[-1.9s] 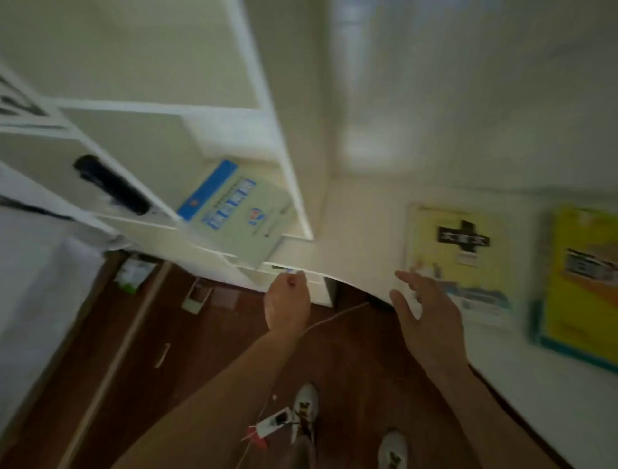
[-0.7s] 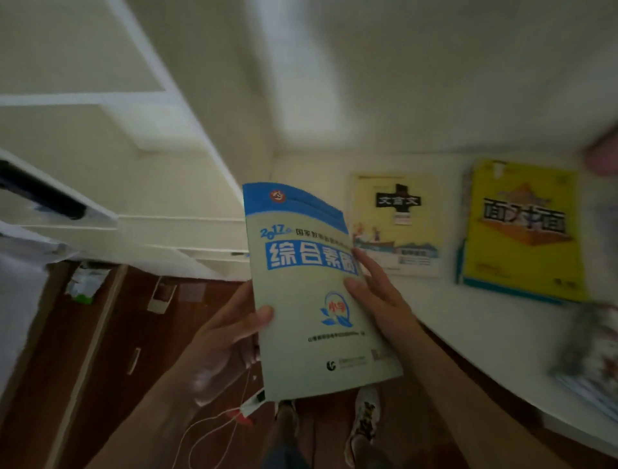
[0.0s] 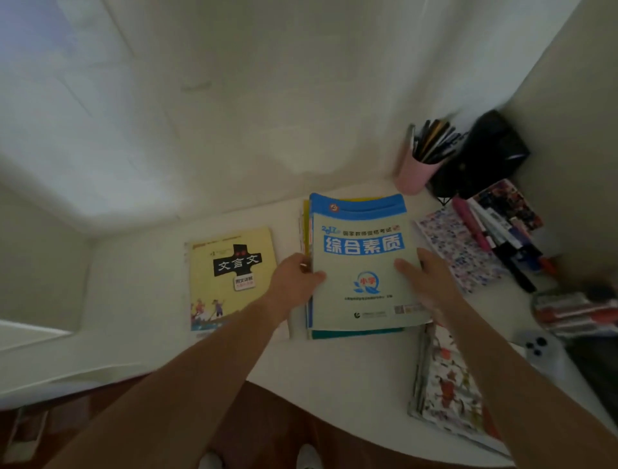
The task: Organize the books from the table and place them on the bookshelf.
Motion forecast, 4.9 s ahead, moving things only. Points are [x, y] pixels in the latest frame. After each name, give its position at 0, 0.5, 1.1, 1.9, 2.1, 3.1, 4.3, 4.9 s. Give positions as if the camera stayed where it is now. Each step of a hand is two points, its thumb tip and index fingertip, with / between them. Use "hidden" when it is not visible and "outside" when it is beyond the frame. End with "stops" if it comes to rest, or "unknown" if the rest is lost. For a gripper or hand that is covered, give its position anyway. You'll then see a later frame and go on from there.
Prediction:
pale green book with blue header: [365, 263] [356, 261] [338, 262] [323, 275] [356, 270] [410, 287] [342, 296] [323, 290]
stack of workbooks with bright yellow cover: [309, 266] [309, 266] [297, 268] [280, 255] [301, 233] [430, 226] [277, 304] [248, 285]
left hand: [323, 276]/[314, 269] [330, 262]/[304, 268] [328, 277]/[317, 265] [320, 304]/[303, 274] [332, 303]/[319, 265] [340, 213]/[336, 204] [326, 299]/[313, 289] [218, 305]/[184, 308]
right hand: [395, 261]/[394, 261] [381, 269]/[395, 263] [374, 278]/[382, 264] [358, 263]/[351, 272] [400, 248]/[389, 238] [452, 222]/[462, 219] [365, 277]/[366, 273] [273, 289]/[284, 261]

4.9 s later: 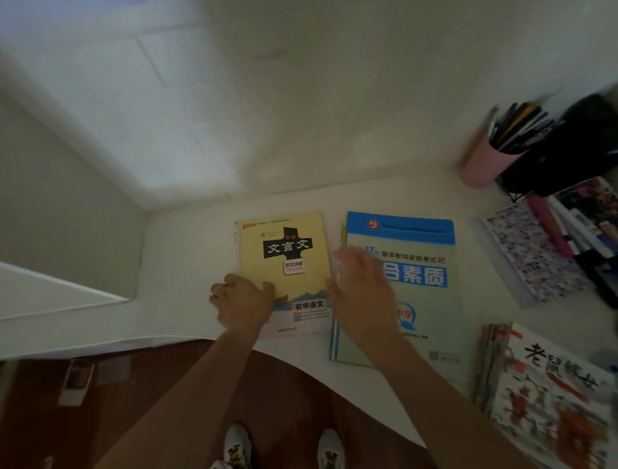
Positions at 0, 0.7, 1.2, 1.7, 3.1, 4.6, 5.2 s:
pale yellow book with black cross: [286, 273] [293, 249] [412, 299] [406, 295] hidden hidden hidden
left hand: [268, 287]/[234, 287] [240, 252]/[242, 250] [366, 313]/[343, 274] [363, 314]/[343, 268] unknown
right hand: [330, 277]/[343, 249] [327, 252]/[336, 236] [430, 307]/[451, 287] [442, 300]/[446, 280] unknown

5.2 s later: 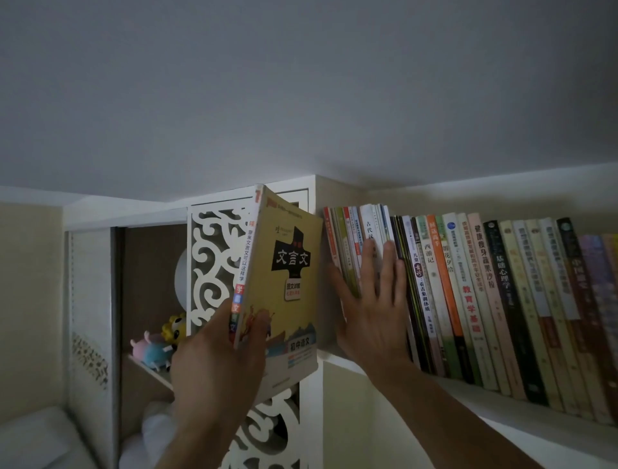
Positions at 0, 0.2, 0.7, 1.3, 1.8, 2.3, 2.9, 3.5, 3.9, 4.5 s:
pale yellow book with black cross: [282, 292] [281, 294] [281, 289] [293, 293] [293, 289] [290, 288] [289, 301] [306, 274] [322, 278] [329, 272]
left hand: [260, 311]/[255, 313] [262, 314]/[257, 320] [265, 313]/[257, 316] [275, 314]/[269, 318] [274, 308]/[269, 317] [268, 308]/[265, 316] [264, 314]/[263, 330] [300, 290]/[295, 293] [336, 292]/[324, 276] [335, 263]/[323, 240]
right hand: [323, 319]/[338, 255] [321, 314]/[337, 254] [332, 296]/[350, 247] [330, 298]/[336, 255] [333, 308]/[338, 263] [339, 307]/[343, 266] [333, 303]/[339, 255] [342, 313]/[340, 260] [369, 313]/[376, 261] [385, 297]/[397, 243]

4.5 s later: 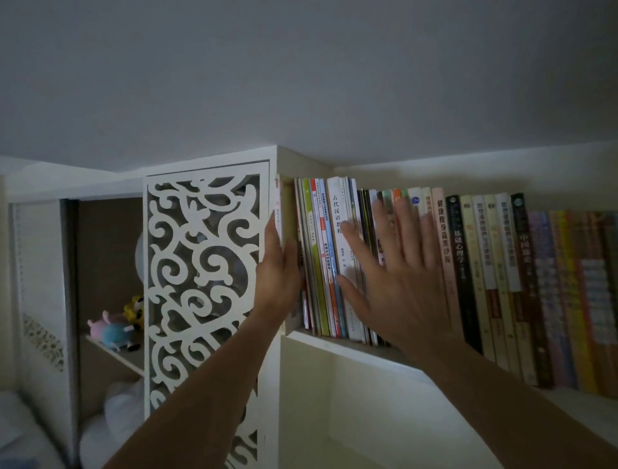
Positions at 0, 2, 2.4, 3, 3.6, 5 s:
pale yellow book with black cross: [288, 247] [353, 260] [379, 263] [385, 258] [383, 266] [346, 285]
row of assorted books: [454, 280] [506, 283] [534, 281] [544, 284] [530, 285] [503, 288]
left hand: [294, 237]/[283, 213] [396, 280]/[358, 243] [421, 284]/[382, 246] [432, 283]/[363, 242] [459, 323]/[347, 256] [428, 338]/[339, 277]
right hand: [341, 271]/[356, 217] outside unknown

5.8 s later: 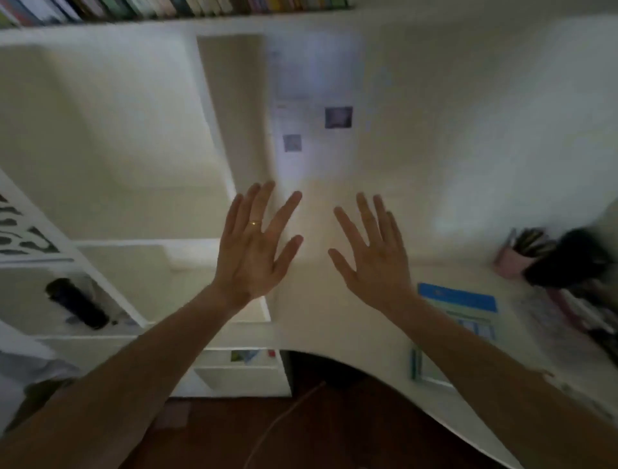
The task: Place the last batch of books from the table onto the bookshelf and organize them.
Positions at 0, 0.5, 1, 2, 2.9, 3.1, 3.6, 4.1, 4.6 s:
pale green book with blue header: [458, 329] [458, 329] [454, 333] [421, 316] [325, 242] [188, 132] outside outside outside
stack of workbooks with bright yellow cover: hidden [427, 322] [425, 311] [420, 290] [322, 158] outside hidden hidden hidden
row of assorted books: [183, 8] [183, 8] [183, 8] [183, 8] [183, 8] [183, 8] [183, 8] [183, 8] outside
left hand: [299, 235]/[294, 194] [435, 328]/[418, 308] [450, 318]/[425, 327] [396, 315]/[390, 294] [305, 259]/[288, 231] [155, 164]/[129, 122] unknown
right hand: [334, 247]/[342, 208] [472, 335]/[491, 319] [474, 348]/[491, 347] [442, 321]/[451, 302] [354, 236]/[359, 210] [228, 119]/[240, 79] outside outside outside

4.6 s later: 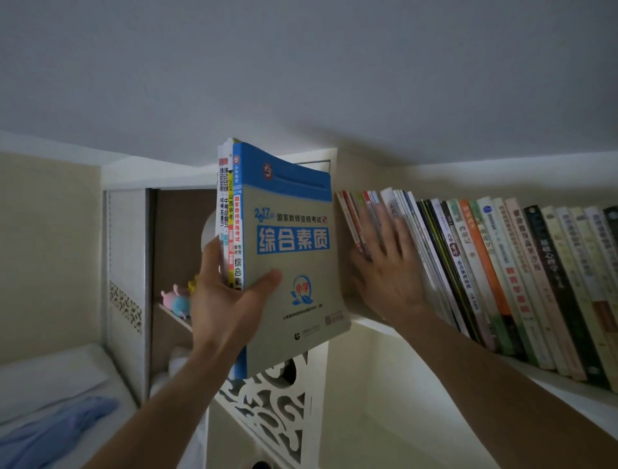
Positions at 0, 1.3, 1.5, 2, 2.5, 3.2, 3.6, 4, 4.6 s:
pale green book with blue header: [292, 256] [310, 259] [318, 259] [324, 237] [322, 236] [327, 249] [344, 241] [346, 243] [368, 247]
pale yellow book with black cross: [359, 244] [373, 258] [376, 259] [378, 259] [379, 253] [379, 258] [381, 257] [380, 266] hidden
stack of workbooks with bright yellow cover: [226, 232] [257, 237] [269, 231] [281, 204] [269, 213] [274, 233] [304, 224] [308, 221] [335, 239]
row of assorted books: [546, 290] [524, 263] [521, 256] [527, 256] [535, 256] [540, 258] [541, 253] [545, 267] [535, 275]
left hand: [277, 272]/[243, 243] [293, 274]/[264, 242] [302, 274]/[273, 239] [308, 246]/[284, 207] [310, 252]/[285, 216] [325, 266]/[296, 238] [347, 260]/[324, 227] [348, 265]/[329, 230] [361, 287]/[354, 229]
right hand: [353, 269]/[353, 231] [362, 248]/[362, 210] [364, 244]/[368, 211] [368, 241]/[376, 208] [369, 242]/[377, 205] [362, 232]/[378, 211] [375, 236]/[384, 211] [371, 226]/[376, 199] [339, 204]/[360, 135]

